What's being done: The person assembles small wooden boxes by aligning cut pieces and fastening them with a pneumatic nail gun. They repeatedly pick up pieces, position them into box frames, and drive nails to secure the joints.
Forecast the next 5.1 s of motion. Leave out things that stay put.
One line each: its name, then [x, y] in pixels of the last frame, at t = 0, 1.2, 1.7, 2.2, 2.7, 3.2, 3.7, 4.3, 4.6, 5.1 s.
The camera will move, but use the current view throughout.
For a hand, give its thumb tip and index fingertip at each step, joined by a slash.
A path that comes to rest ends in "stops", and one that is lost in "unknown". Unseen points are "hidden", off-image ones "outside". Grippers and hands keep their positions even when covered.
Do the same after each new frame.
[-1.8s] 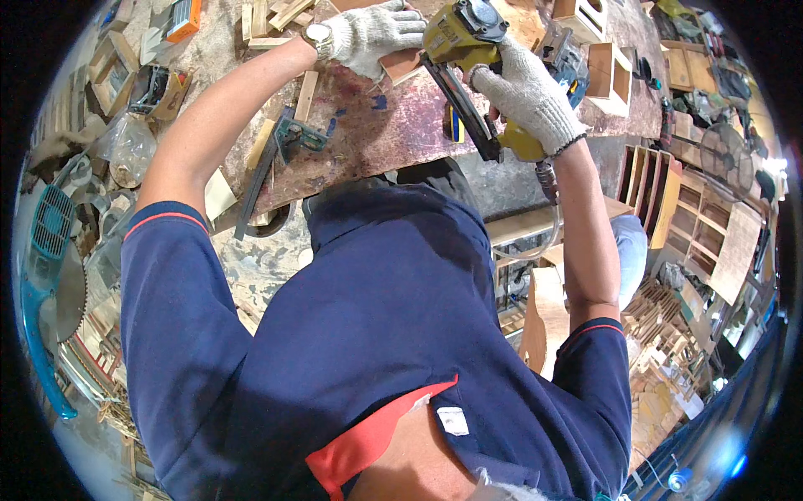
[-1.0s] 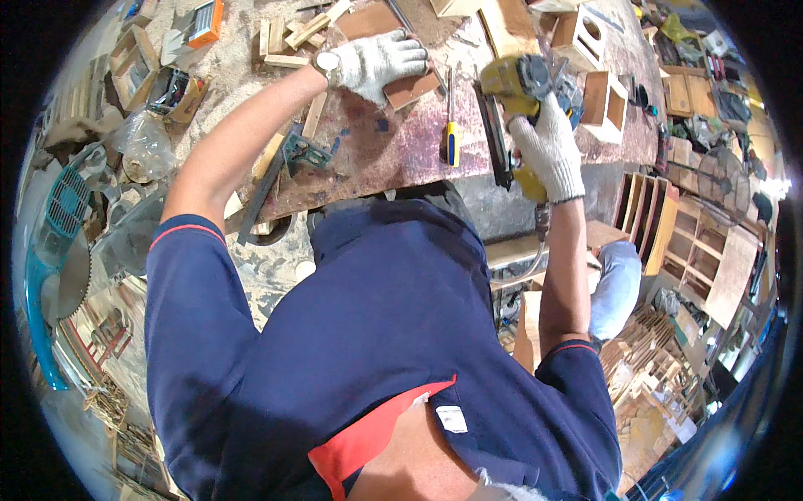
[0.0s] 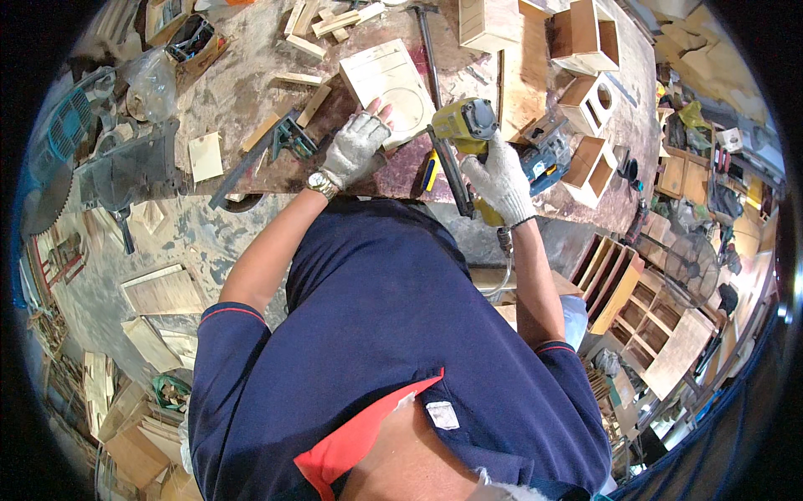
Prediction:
yellow-green pneumatic nail gun: [465, 148] [491, 134] [463, 135] [470, 141] stops
wooden box with reddish plywood sides: [386, 91] [393, 94] [412, 37] [382, 48] stops
small square pale wood panel: [206, 157] [206, 157] [206, 157] [206, 157] [284, 114] [370, 142] [356, 140] [312, 117] [323, 123] [345, 113]
left hand: [377, 148]/[390, 123] [386, 80]/[369, 57] [407, 68]/[389, 60] [293, 117]/[271, 116] [296, 132]/[256, 104] [372, 171]/[357, 108] [369, 174]/[342, 99] [299, 110]/[325, 116] [314, 117]/[335, 125] [355, 115]/[327, 102]
right hand: [469, 155]/[478, 135] [476, 150]/[508, 127] [453, 142]/[481, 125] [391, 99]/[408, 61] [346, 112]/[354, 101] [433, 147]/[428, 167] [408, 116]/[408, 148] [344, 145]/[353, 126] [350, 144]/[356, 138] [400, 145]/[399, 125]

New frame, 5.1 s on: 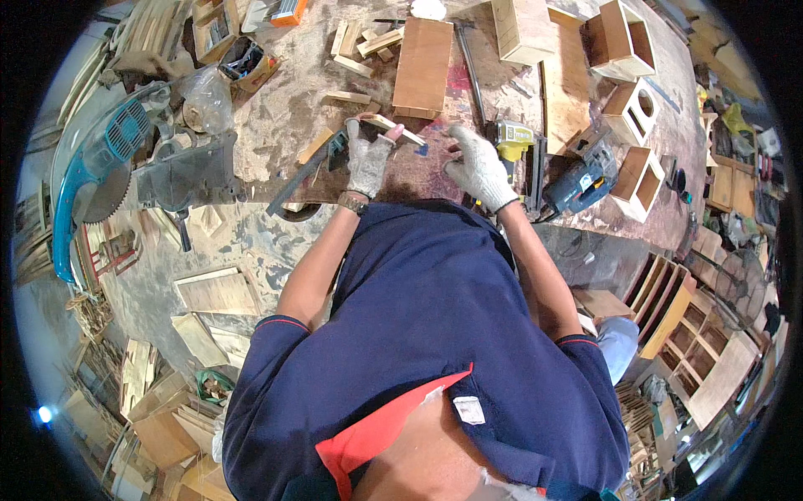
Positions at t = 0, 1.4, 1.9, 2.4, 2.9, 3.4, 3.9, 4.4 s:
small square pale wood panel: [394, 129] [359, 166] [414, 163] [416, 119] [425, 114] [431, 115] stops
left hand: [403, 131]/[377, 118] [331, 149]/[382, 145] [408, 164]/[412, 137] [407, 124]/[405, 114] [424, 113]/[416, 101] [432, 112]/[417, 93] [424, 117]/[422, 106] [433, 112]/[426, 97]
right hand: [448, 160]/[446, 140] [392, 182]/[392, 169] [431, 174]/[435, 164] [471, 105]/[467, 103] [443, 96]/[447, 95] [443, 89]/[454, 84] [396, 98]/[444, 44] [429, 80]/[433, 68]

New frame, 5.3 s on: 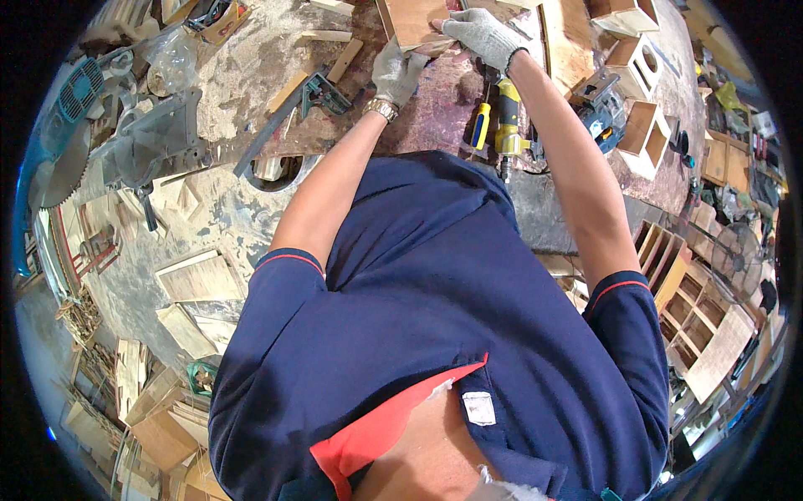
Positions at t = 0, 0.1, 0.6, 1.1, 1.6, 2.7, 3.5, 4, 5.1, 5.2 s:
yellow-green pneumatic nail gun: [511, 109] [511, 109] [511, 109] [511, 109] [527, 81] [465, 42] [528, 95] [528, 95] [540, 91] [541, 87]
wooden box with reddish plywood sides: [414, 20] [415, 21] [413, 20] [412, 12] [413, 8] [420, 3] [435, 27] outside [438, 21] [438, 21]
small square pale wood panel: [429, 48] [430, 48] [430, 50] [424, 58] hidden hidden [437, 43] [411, 37] hidden hidden
left hand: [430, 50]/[417, 36] [429, 50]/[417, 35] [430, 51]/[416, 36] [424, 54]/[403, 38] [427, 8]/[397, 9] [436, 15]/[405, 16] [398, 26]/[422, 16] [365, 62]/[354, 40] [422, 74]/[434, 35] [423, 74]/[435, 35]
right hand: [431, 25]/[439, 31] [433, 25]/[438, 33] [430, 25]/[436, 29] [491, 56]/[506, 56] [511, 101]/[542, 88] [467, 66]/[485, 44] [522, 59]/[474, 61] [451, 5]/outside [535, 98]/[557, 83] [536, 97]/[557, 82]

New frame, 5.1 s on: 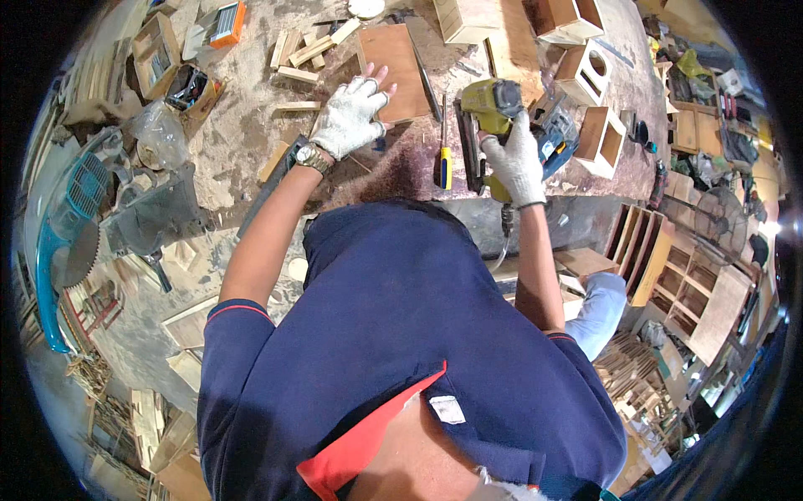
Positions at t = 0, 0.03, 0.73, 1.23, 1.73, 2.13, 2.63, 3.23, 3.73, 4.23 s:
yellow-green pneumatic nail gun: [491, 125] [490, 123] [502, 150] [499, 155] [479, 140] [458, 120] [447, 122] [486, 147] [485, 139] [476, 132]
wooden box with reddish plywood sides: [394, 73] [393, 73] [391, 63] [391, 63] [392, 67] [392, 65] [392, 64] [395, 73] [418, 75] [392, 93]
left hand: [386, 125]/[392, 87] [387, 125]/[393, 87] [422, 113]/[435, 110] [424, 114]/[423, 106] [445, 84]/[457, 80] [451, 88]/[464, 69] [448, 89]/[457, 71] [373, 36]/[355, 13] [426, 60]/[412, 20] [414, 67]/[388, 45]
right hand: [486, 134]/[505, 115] [486, 134]/[504, 114] [497, 164]/[511, 141] [492, 169]/[508, 144] [478, 156]/[495, 126] [461, 134]/[475, 101] [450, 135]/[468, 102] [484, 160]/[500, 132] [481, 151]/[499, 130] [473, 143]/[484, 118]

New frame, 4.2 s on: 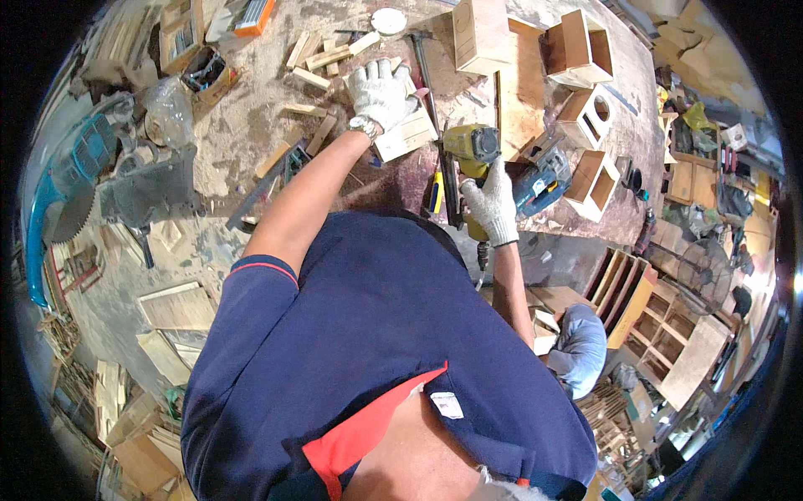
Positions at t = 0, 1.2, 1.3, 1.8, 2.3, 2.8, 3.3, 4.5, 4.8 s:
yellow-green pneumatic nail gun: [470, 165] [449, 159] [441, 163] [484, 142] [464, 152] stops
wooden box with reddish plywood sides: [397, 115] [397, 118] [397, 118] [394, 119] [373, 128] [384, 96] [383, 94] [389, 95] [390, 96]
short pale wood strip: [305, 110] [305, 110] [305, 110] [305, 110] [305, 110] [301, 109] [351, 136] [362, 126] [359, 127]
left hand: [422, 93]/[402, 67] [428, 91]/[408, 69] [428, 91]/[409, 69] [420, 95]/[395, 68] [359, 111]/[353, 77] [300, 117]/[293, 110] [341, 139]/[351, 126] [359, 128]/[346, 75] [357, 129]/[344, 72]
right hand: [466, 175]/[481, 153] [447, 175]/[466, 150] [442, 178]/[460, 151] [473, 161]/[504, 135] [384, 125]/[379, 135] [389, 98]/[383, 105] [374, 135]/[364, 137] [373, 127]/[373, 118] [374, 125]/[371, 115]

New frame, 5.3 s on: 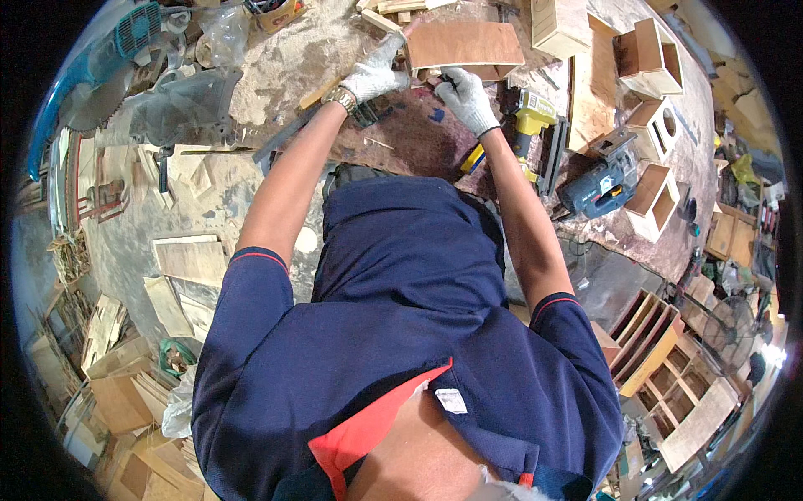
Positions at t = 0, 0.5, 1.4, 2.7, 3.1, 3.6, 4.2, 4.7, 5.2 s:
yellow-green pneumatic nail gun: [533, 127] [533, 127] [533, 127] [465, 68] [455, 64] [452, 65] [575, 84] [609, 141] [571, 141]
wooden box with reddish plywood sides: [463, 49] [462, 57] [469, 60] [453, 52] [444, 49] [441, 49] [475, 62] [461, 54] [444, 64]
left hand: [424, 84]/[418, 21] [436, 89]/[399, 25] [443, 82]/[409, 39] [449, 84]/[420, 41] [449, 78]/[418, 37] [446, 81]/[419, 38] [445, 79]/[441, 72] [465, 86]/[491, 96] [444, 122]/[434, 121]
right hand: [436, 84]/[435, 73] [426, 86]/[425, 78] [426, 89]/[428, 78] [493, 96]/[490, 57] [478, 88]/[481, 56] [475, 93]/[476, 57] [575, 115]/[587, 87] [590, 171]/[605, 155] [554, 171]/[570, 147]

